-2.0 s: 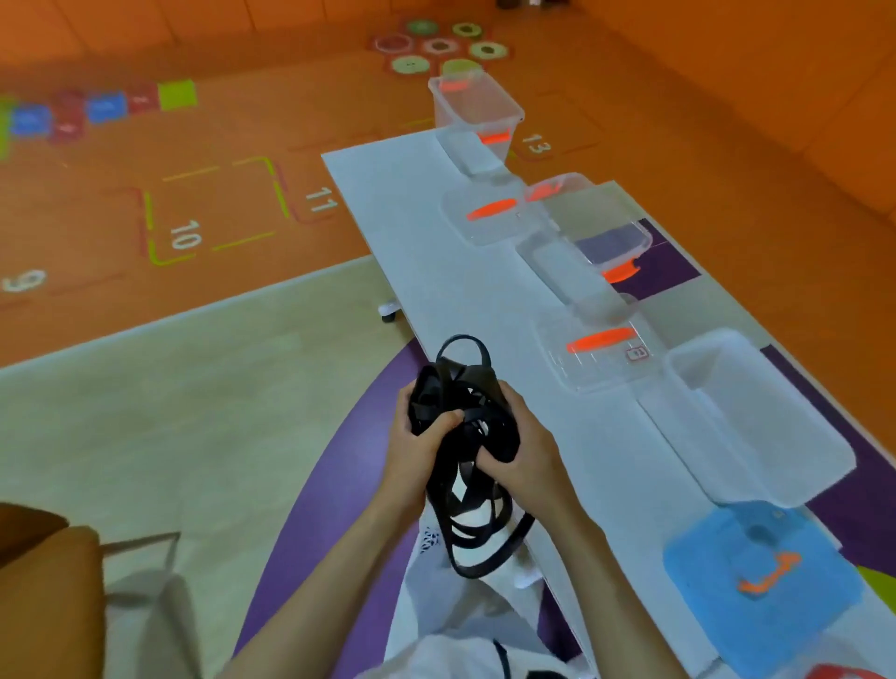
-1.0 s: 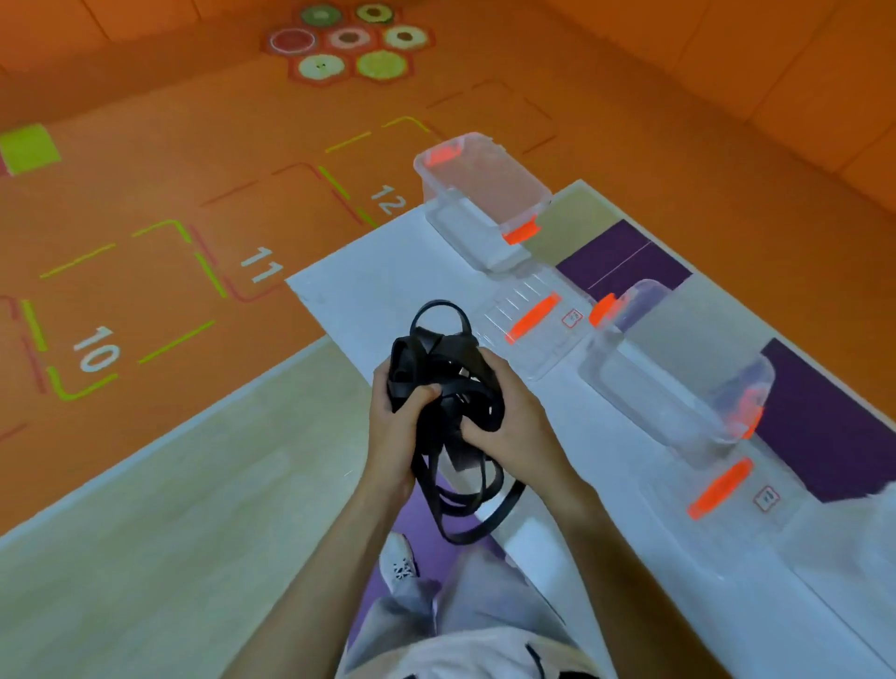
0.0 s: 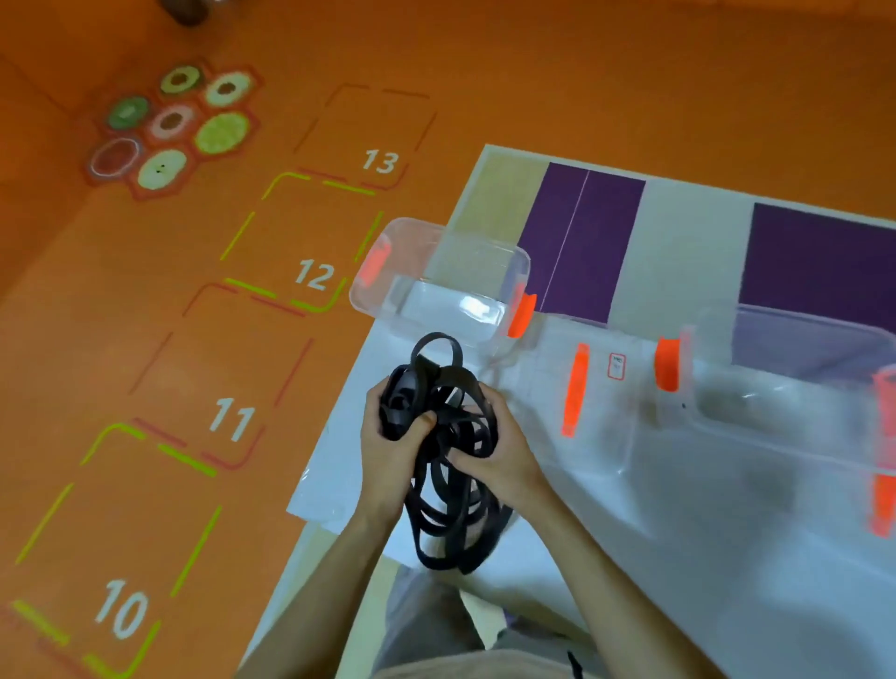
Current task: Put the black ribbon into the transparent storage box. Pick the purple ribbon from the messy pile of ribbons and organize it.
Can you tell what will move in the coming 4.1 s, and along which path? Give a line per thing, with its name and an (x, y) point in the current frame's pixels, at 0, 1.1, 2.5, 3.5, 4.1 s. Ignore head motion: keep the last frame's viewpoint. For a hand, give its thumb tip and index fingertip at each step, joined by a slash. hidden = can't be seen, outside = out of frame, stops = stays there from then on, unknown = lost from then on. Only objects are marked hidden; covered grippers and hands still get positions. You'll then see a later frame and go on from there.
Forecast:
black ribbon bundle: (441, 441) (365, 439) (424, 540) hidden hidden
left hand: (428, 417)/(408, 381) (391, 423)/(380, 382) outside/(679, 669) outside outside
right hand: (455, 451)/(467, 389) (443, 481)/(458, 424) outside outside unknown

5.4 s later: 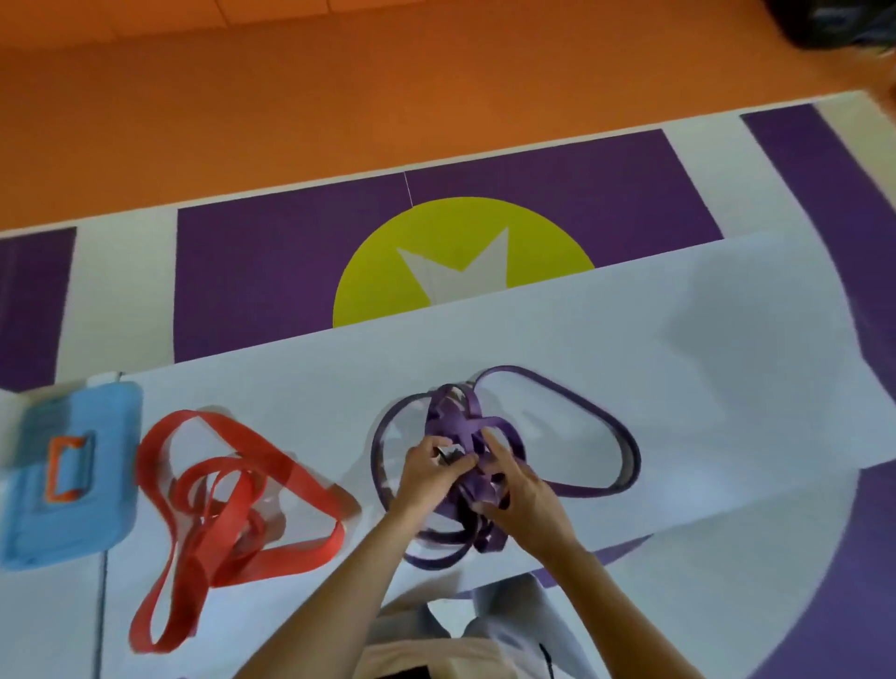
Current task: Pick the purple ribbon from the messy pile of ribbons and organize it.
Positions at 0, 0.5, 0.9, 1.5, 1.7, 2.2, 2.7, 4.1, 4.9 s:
purple ribbon bundle: (469, 455) (458, 476) (454, 444) (444, 428) (443, 443) (451, 457) (423, 456) (441, 450) (456, 437)
left hand: (476, 460)/(456, 449) (409, 487)/(413, 471) (366, 449)/(363, 437) (359, 425)/(355, 414) (391, 442)/(386, 443) (450, 402)/(461, 405) (304, 389)/(318, 369) (347, 491)/(373, 478) (457, 404)/(465, 402)
right hand: (477, 500)/(486, 431) (522, 488)/(532, 478) (557, 446)/(565, 441) (563, 371)/(568, 352) (546, 365)/(550, 343) (473, 415)/(477, 396) (497, 480)/(477, 460) (555, 369)/(563, 365) (464, 434)/(469, 406)

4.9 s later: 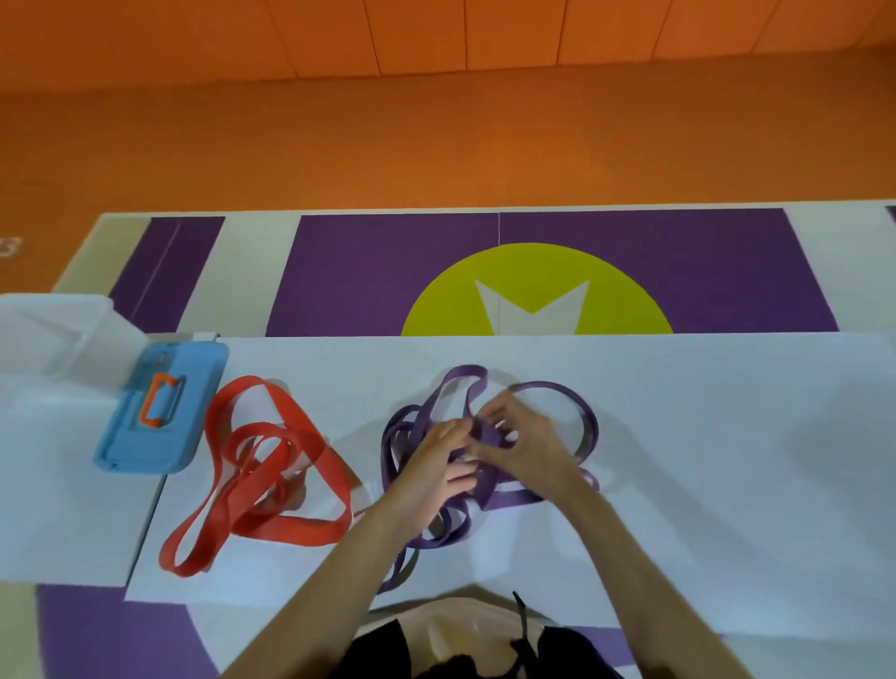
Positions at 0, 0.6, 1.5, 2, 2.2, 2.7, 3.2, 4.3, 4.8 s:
purple ribbon bundle: (469, 459) (448, 469) (446, 467) (433, 459) (424, 450) (421, 462) (432, 460) (421, 476) (418, 483)
left hand: (469, 423)/(479, 425) (470, 510)/(465, 509) (442, 435)/(395, 435) (424, 481)/(416, 467) (405, 500)/(416, 462) (425, 476)/(421, 442) (373, 434)/(381, 433) (346, 470)/(345, 465) (345, 475)/(361, 478)
right hand: (468, 452)/(479, 427) (468, 453)/(489, 460) (453, 444)/(467, 454) (476, 379)/(473, 387) (486, 358)/(481, 367) (458, 368)/(459, 388) (480, 383)/(504, 397) (439, 459)/(432, 448) (420, 480)/(431, 463)

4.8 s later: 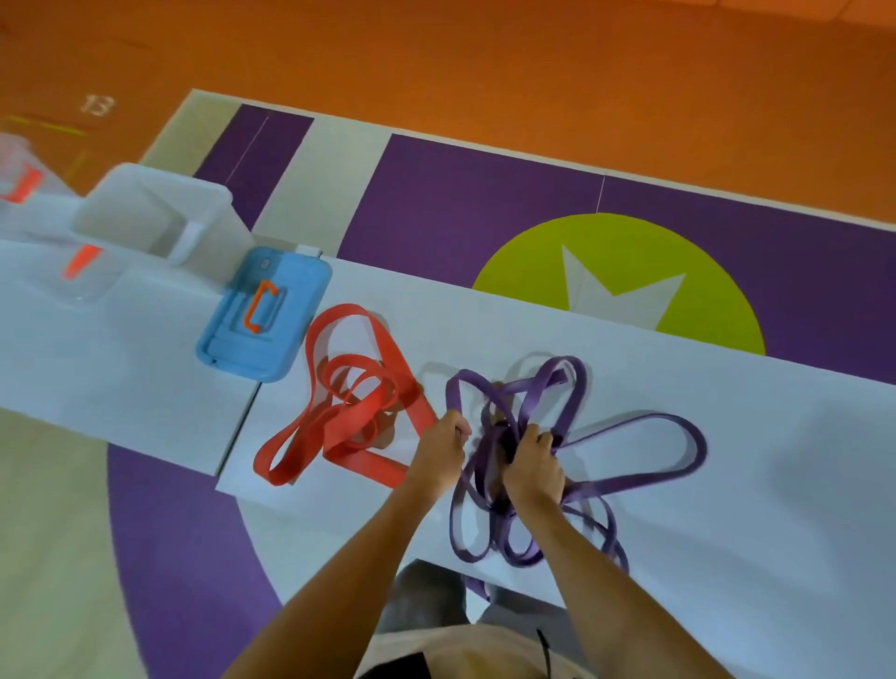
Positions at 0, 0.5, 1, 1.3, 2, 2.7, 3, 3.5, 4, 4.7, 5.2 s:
purple ribbon bundle: (518, 459) (560, 464) (606, 477) (613, 478) (634, 476) (606, 454) (565, 448) (557, 449) (554, 444) (516, 427) (508, 434)
left hand: (449, 433)/(465, 441) (467, 465)/(471, 433) (452, 414)/(485, 370) (467, 389)/(509, 345) (463, 320)/(454, 313) (487, 392)/(503, 375) (563, 529)/(596, 433) (517, 432)/(498, 440) (495, 398)/(478, 399) (432, 402)/(428, 401) (438, 374)/(427, 380)
right hand: (516, 455)/(529, 440) (576, 443)/(589, 440) (660, 497)/(660, 460) (639, 487)/(661, 478) (711, 461)/(706, 458) (640, 368)/(624, 349) (587, 336)/(577, 333) (615, 387)/(615, 392) (635, 491)/(633, 491) (559, 466)/(579, 456) (538, 514)/(544, 519)

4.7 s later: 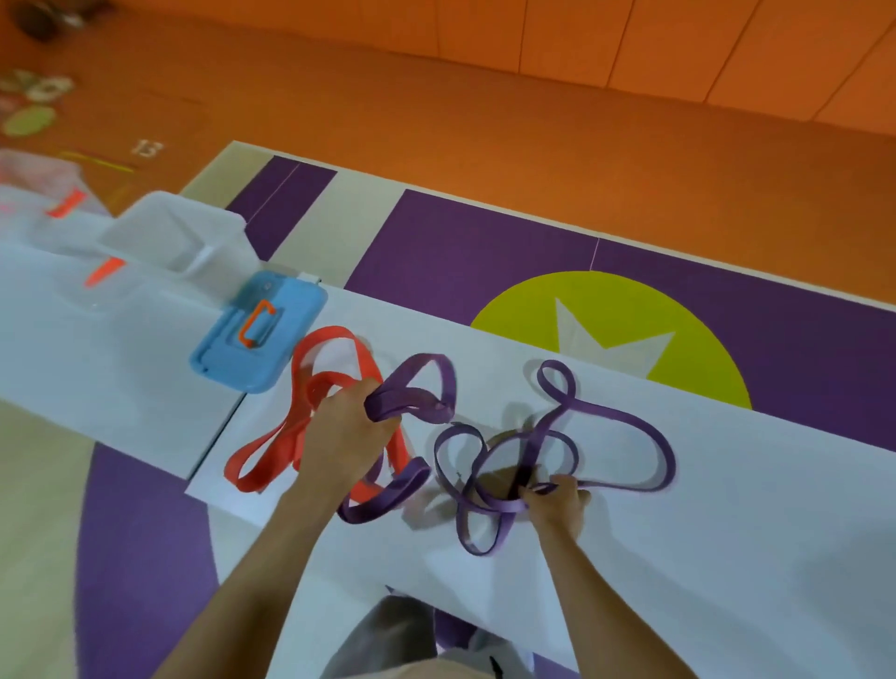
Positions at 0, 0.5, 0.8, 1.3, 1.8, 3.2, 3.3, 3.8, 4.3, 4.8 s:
purple ribbon bundle: (476, 445) (461, 444) (458, 432) (450, 435) (443, 438) (518, 471) (534, 471) (446, 477) outside outside
left hand: (391, 406)/(387, 404) (403, 385)/(392, 389) (408, 379)/(396, 380) (398, 374)/(390, 372) (386, 378)/(381, 375) (475, 429)/(463, 419) (484, 431)/(474, 424) (368, 432)/(438, 417) (91, 470)/(80, 438) outside
right hand: (521, 495)/(542, 487) (495, 539)/(500, 545) (546, 487)/(554, 483) (531, 436)/(552, 435) (535, 461)/(542, 433) (575, 474)/(595, 447) (596, 463)/(614, 433) (464, 420)/(471, 386) (54, 401)/(86, 345) outside

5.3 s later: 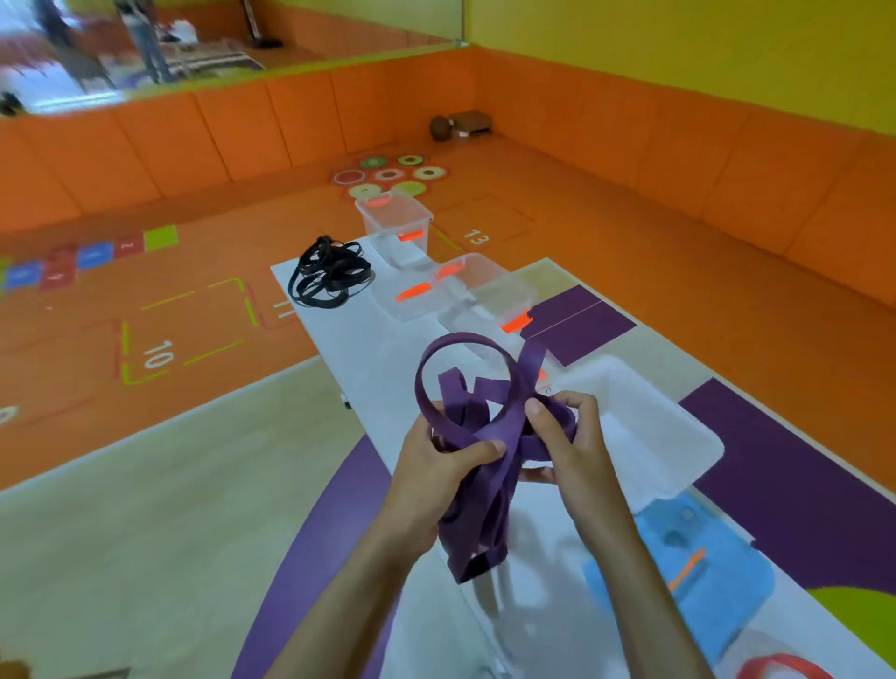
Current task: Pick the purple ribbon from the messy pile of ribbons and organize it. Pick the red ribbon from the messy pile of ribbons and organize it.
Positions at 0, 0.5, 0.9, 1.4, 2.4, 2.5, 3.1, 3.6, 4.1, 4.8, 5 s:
purple ribbon bundle: (483, 445) (453, 357) (420, 295) (406, 352) (410, 369) (407, 371) (397, 360) stops
red ribbon: (781, 668) (781, 668) (781, 668) (781, 668) (781, 668) (781, 668) (781, 668) (781, 668) (781, 668) outside outside
left hand: (504, 450)/(484, 415) (446, 322)/(440, 295) (393, 261)/(395, 242) (392, 330)/(398, 320) (401, 374)/(415, 343) (403, 374)/(413, 349) (412, 438)/(433, 421) (520, 649)/(551, 633) outside outside outside
right hand: (530, 407)/(543, 406) (465, 308)/(487, 302) (413, 244)/(433, 240) (407, 330)/(426, 332) (418, 392)/(437, 388) (422, 397)/(439, 392) (473, 476)/(494, 472) outside outside outside outside

